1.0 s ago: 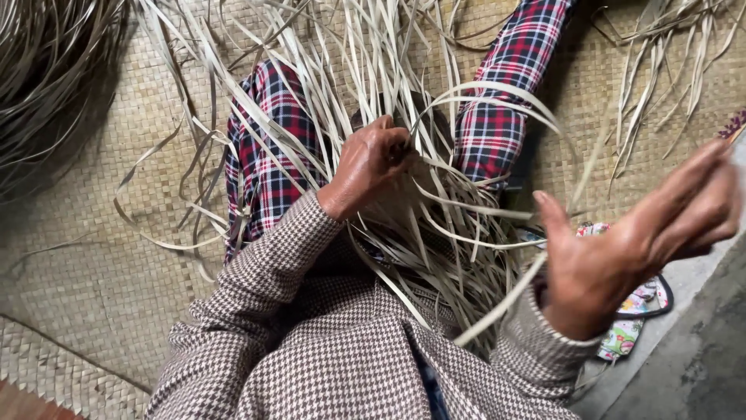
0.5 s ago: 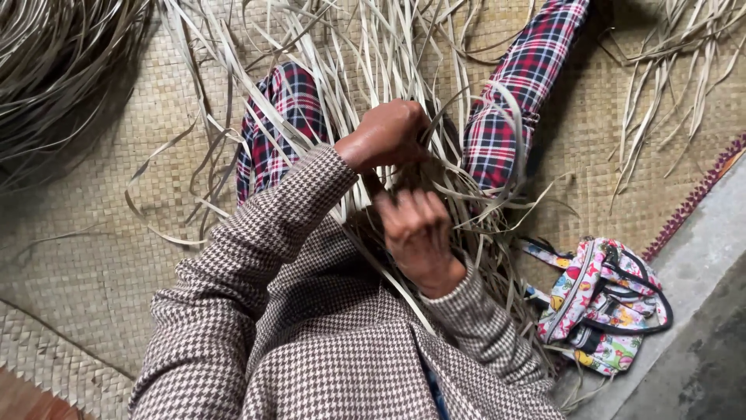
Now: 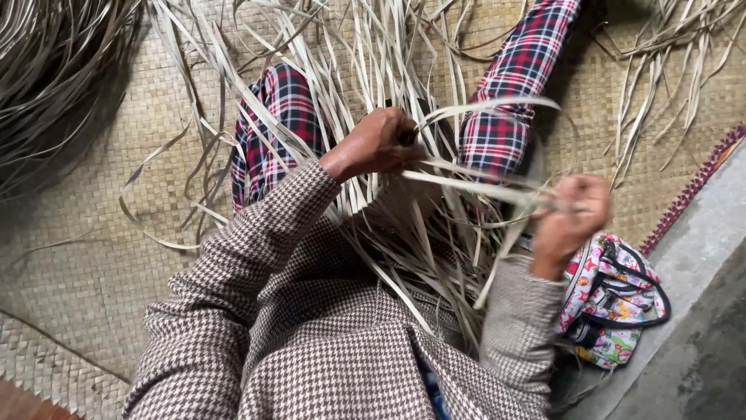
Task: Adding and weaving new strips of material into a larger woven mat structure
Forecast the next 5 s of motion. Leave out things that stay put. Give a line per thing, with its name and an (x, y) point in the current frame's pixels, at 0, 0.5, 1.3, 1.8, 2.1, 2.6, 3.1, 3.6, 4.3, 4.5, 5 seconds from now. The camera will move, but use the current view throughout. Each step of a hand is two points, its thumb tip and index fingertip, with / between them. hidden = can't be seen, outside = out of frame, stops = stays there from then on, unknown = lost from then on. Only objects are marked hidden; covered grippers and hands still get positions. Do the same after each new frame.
partly woven straw mat with loose strands: (402, 204) (411, 206) (402, 208) (403, 203) (404, 201) (402, 202) (401, 204) (410, 204) (413, 179) (409, 168) (380, 163)
long pale leaf strip: (501, 103) (509, 82) (511, 88) hidden hidden hidden hidden hidden hidden hidden hidden
left hand: (422, 150)/(413, 154) (417, 151)/(412, 156) (413, 165)/(412, 159) (440, 12)/(433, 13) unknown
right hand: (571, 176)/(571, 177) (522, 192)/(534, 179) (435, 182)/(441, 182) (401, 217)/(411, 188) (403, 218)/(408, 195) (397, 219)/(403, 195) (407, 225)/(405, 198) (399, 230)/(402, 204) (516, 157)/(490, 173) (559, 154)/(526, 168) (495, 122)/(477, 147)

